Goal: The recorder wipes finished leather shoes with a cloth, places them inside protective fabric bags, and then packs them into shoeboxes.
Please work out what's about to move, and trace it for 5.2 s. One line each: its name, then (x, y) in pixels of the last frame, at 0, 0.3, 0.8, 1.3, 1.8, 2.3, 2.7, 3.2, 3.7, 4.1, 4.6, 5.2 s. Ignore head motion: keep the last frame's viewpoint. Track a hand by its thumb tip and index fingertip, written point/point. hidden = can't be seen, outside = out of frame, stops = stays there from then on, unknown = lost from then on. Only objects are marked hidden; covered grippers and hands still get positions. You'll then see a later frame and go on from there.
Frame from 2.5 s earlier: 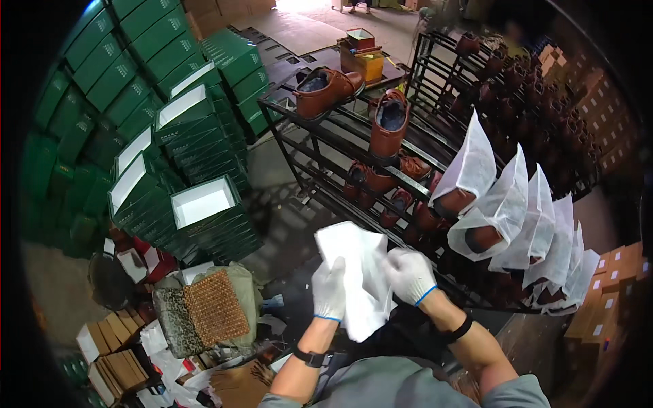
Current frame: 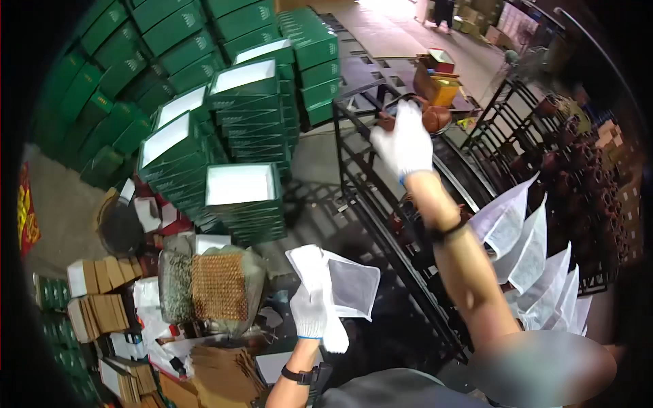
stack of white fabric bags: (320, 291) (302, 291) (326, 296) (343, 309) (347, 303) (340, 314) (321, 312) (344, 321) (369, 332) (367, 338) (370, 319) (367, 335)
brown leather shoe: (416, 118) (389, 179) (364, 313) (378, 321) (463, 214) (444, 211) stops
brown leather shoe: (428, 234) (428, 234) (428, 234) (428, 234) (423, 247) (419, 257) (416, 263) (380, 336) (384, 354) (394, 344) (436, 253) (436, 253)
brown leather shoe: hidden hidden hidden hidden hidden hidden hidden (463, 281) (463, 281) (463, 281) (463, 281) (455, 316)
white fabric bag: (354, 288) (329, 283) (347, 272) (379, 291) (475, 181) (436, 213) stops
white fabric bag: hidden hidden hidden hidden hidden (371, 304) (347, 318) (373, 310) (397, 337) (408, 322) (440, 252) (440, 252)
left hand: (316, 283)/(317, 280) (301, 279)/(300, 277) (330, 296)/(331, 281) (343, 309)/(346, 296) (348, 285)/(351, 284) (332, 302)/(331, 298) (331, 306)/(330, 299) (351, 327)/(355, 315) (368, 340)/(377, 330) (369, 348)/(373, 338) (370, 316)/(370, 312) (372, 331)/(371, 325)
right hand: (375, 134)/(400, 111) (408, 192)/(409, 191) (368, 340)/(371, 337) (388, 310)/(385, 306) (463, 219)/(465, 212) (411, 271)/(423, 259) (418, 280)/(420, 280) (376, 372)/(385, 369) (387, 379)/(387, 379) (405, 346)/(404, 344) (382, 330)/(385, 329) (459, 329)/(457, 324)

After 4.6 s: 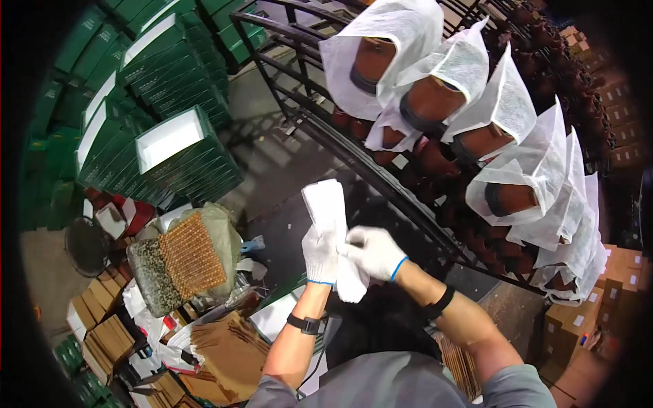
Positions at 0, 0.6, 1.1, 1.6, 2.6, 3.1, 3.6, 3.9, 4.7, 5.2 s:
stack of white fabric bags: (333, 233) (340, 255) (367, 262) (376, 264) (381, 264) (389, 268) (412, 284) (412, 287) (405, 290) (401, 277)
brown leather shoe: (437, 160) (437, 202) (414, 296) (423, 286) (462, 185) stops
brown leather shoe: hidden hidden hidden hidden hidden (424, 297) (423, 305) (420, 304) (454, 206) (454, 206)
white fabric bag: hidden (374, 260) (396, 254) (432, 256) (452, 177) stops
white fabric bag: hidden hidden hidden hidden (410, 265) (410, 256) (430, 262) (437, 269) (460, 214) (460, 214)
white fabric bag: hidden hidden hidden hidden hidden hidden hidden hidden (444, 274) (416, 286)
left hand: (332, 229)/(332, 225) (342, 249)/(342, 242) (373, 268)/(373, 252) (381, 279)/(383, 264) (388, 258)/(384, 255) (393, 272)/(392, 262) (415, 289)/(415, 278) (414, 295)/(411, 288) (404, 275)/(401, 270) (402, 273)/(397, 264)
right hand: (350, 243)/(355, 241) (447, 220)/(444, 215) (412, 303)/(417, 303) (425, 274)/(418, 275) (471, 193)/(475, 186) (434, 328)/(437, 324) (435, 323)/(437, 324) (444, 304)/(444, 297) (471, 260)/(485, 249) (502, 320)/(495, 328)

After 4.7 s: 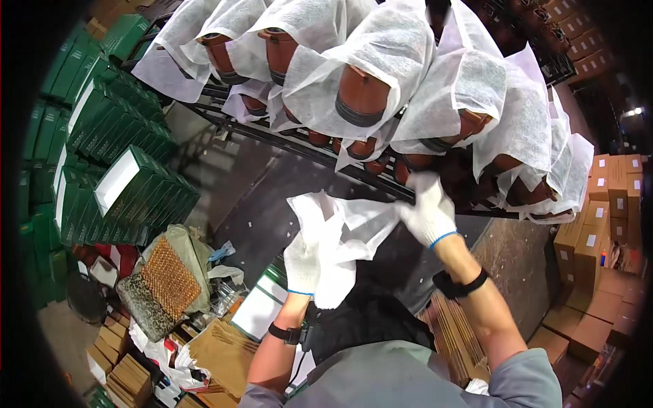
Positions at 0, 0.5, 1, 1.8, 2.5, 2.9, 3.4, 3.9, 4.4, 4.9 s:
stack of white fabric bags: (326, 250) (328, 238) (354, 237) (378, 248) (367, 253) (393, 254) (405, 265) (396, 264) (395, 264) (401, 260)
brown leather shoe: hidden (412, 260) (374, 273) (433, 163) stops
brown leather shoe: hidden hidden hidden (460, 170) (477, 273) (444, 283) (449, 282) (465, 251) (479, 181) (479, 181)
white fabric bag: (369, 222) (348, 245) (379, 237) (423, 165) stops
white fabric bag: hidden hidden hidden hidden (391, 256) (416, 237) (442, 253) (457, 213) (458, 173) (458, 173)
left hand: (316, 234)/(318, 229) (326, 234)/(322, 225) (356, 244)/(355, 234) (372, 233)/(369, 233) (368, 248)/(363, 241) (399, 260)/(399, 244) (406, 277)/(406, 263) (394, 250)/(391, 252) (393, 245)/(392, 248) (404, 253)/(402, 246)
right hand: (399, 198)/(414, 180) (450, 264)/(445, 277) (384, 288)/(390, 286) (386, 251)/(390, 249) (508, 277)/(499, 280) (439, 298)/(441, 299) (455, 270)/(447, 271) (464, 235)/(467, 226) (442, 224)/(446, 215) (484, 182)/(489, 178)

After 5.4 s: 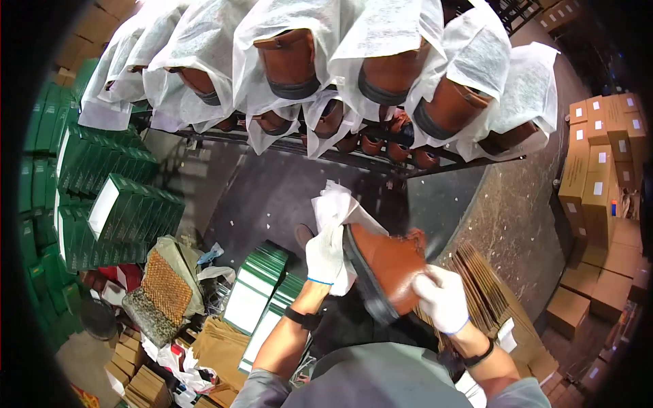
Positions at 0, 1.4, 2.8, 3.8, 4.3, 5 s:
stack of white fabric bags: (333, 219) (351, 230) (365, 225) (359, 233) (331, 230) (353, 225)
brown leather shoe: (386, 267) (421, 150) (421, 150) hidden hidden hidden
brown leather shoe: hidden hidden (389, 235) (416, 147) stops
brown leather shoe: hidden hidden (396, 141) (396, 141) (395, 167) (371, 243)
white fabric bag: (362, 219) (415, 138) (415, 138) hidden hidden hidden
white fabric bag: hidden hidden (393, 204) (408, 131) stops
white fabric bag: hidden hidden hidden (371, 211) (351, 217) (361, 205)
left hand: (338, 229)/(336, 219) (355, 222)/(349, 223) (370, 241)/(372, 239) (354, 220)/(356, 221) (334, 225)/(333, 221) (355, 240)/(359, 232)
right hand: (415, 285)/(415, 283) (364, 232)/(371, 221) (391, 273)/(393, 272) (381, 225)/(387, 220) (402, 182)/(407, 180) (379, 261)/(387, 261)

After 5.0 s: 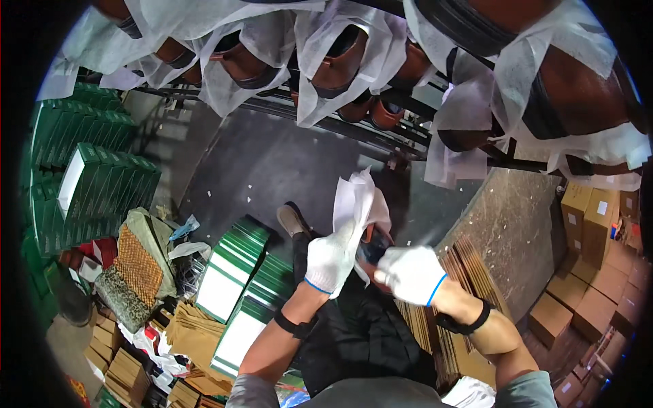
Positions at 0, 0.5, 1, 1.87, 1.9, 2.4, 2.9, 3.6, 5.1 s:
stack of white fabric bags: (351, 219) (348, 226) (308, 221) (328, 209) (329, 209) (318, 224) (305, 220) (272, 215) (273, 214)
brown leather shoe: (374, 253) (433, 146) (429, 143) (420, 138) (420, 138) hidden hidden hidden hidden
brown leather shoe: (387, 112) (387, 112) (387, 112) (361, 244) (358, 247) (370, 213) (396, 133) (396, 133) hidden
brown leather shoe: (354, 108) (354, 108) (354, 108) hidden hidden hidden hidden (339, 243) (353, 124)
white fabric bag: (375, 212) (419, 133) (396, 123) (396, 123) (396, 123) (396, 123) (396, 123) (396, 123) hidden
white fabric bag: hidden hidden (340, 207) (351, 196) (351, 199) (370, 177) (391, 128) (391, 128) hidden
white fabric bag: hidden hidden hidden hidden hidden hidden (344, 201) (294, 208) (345, 117)
left hand: (352, 239)/(358, 229) (352, 214)/(354, 215) (305, 216)/(310, 214) (335, 236)/(334, 218) (339, 235)/(337, 220) (325, 234)/(326, 231) (307, 214)/(310, 201) (282, 223)/(278, 211) (259, 211)/(262, 203)
right hand: (381, 273)/(391, 272) (433, 151)/(436, 146) (370, 150)/(390, 115) (360, 274)/(370, 273) (360, 277)/(371, 275) (386, 198)/(387, 201) (367, 194)/(376, 193) (396, 242)/(388, 246) (324, 166)/(332, 159)

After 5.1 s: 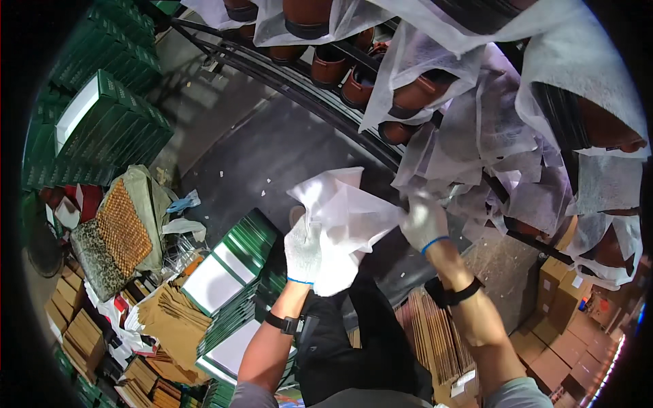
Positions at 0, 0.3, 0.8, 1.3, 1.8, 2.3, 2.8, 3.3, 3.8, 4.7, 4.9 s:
stack of white fabric bags: (329, 230) (314, 209) (296, 210) (319, 219) (323, 197) (318, 223) (284, 209) (273, 207) (263, 239) (282, 208) (283, 208)
brown leather shoe: (397, 131) (415, 132) (339, 254) (343, 251) (373, 208) (425, 157) (432, 157) stops
brown leather shoe: (360, 86) (360, 86) (360, 86) (360, 86) (360, 86) (360, 86) (360, 86) (335, 144) (344, 194) (310, 246) (303, 246)
white fabric bag: (369, 216) (342, 219) (310, 196) (334, 208) (365, 160) (408, 153) (399, 138) stops
white fabric bag: hidden hidden hidden hidden hidden hidden hidden hidden (301, 231) (309, 194) (306, 197)
left hand: (317, 222)/(317, 213) (314, 212)/(313, 204) (303, 225)/(299, 211) (318, 247)/(322, 233) (328, 243)/(331, 205) (318, 220)/(320, 212) (278, 208)/(279, 201) (271, 205)/(274, 205) (249, 237)/(248, 224) (285, 238)/(284, 216) (287, 255)/(287, 222)
right hand: (400, 201)/(406, 196) (399, 134)/(410, 131) (353, 282)/(361, 285) (350, 270)/(354, 267) (384, 212)/(382, 215) (427, 152)/(431, 149) (364, 163)/(374, 152) (345, 187)/(358, 177) (346, 235)/(361, 218) (323, 292)/(337, 293) (319, 270)/(323, 273)

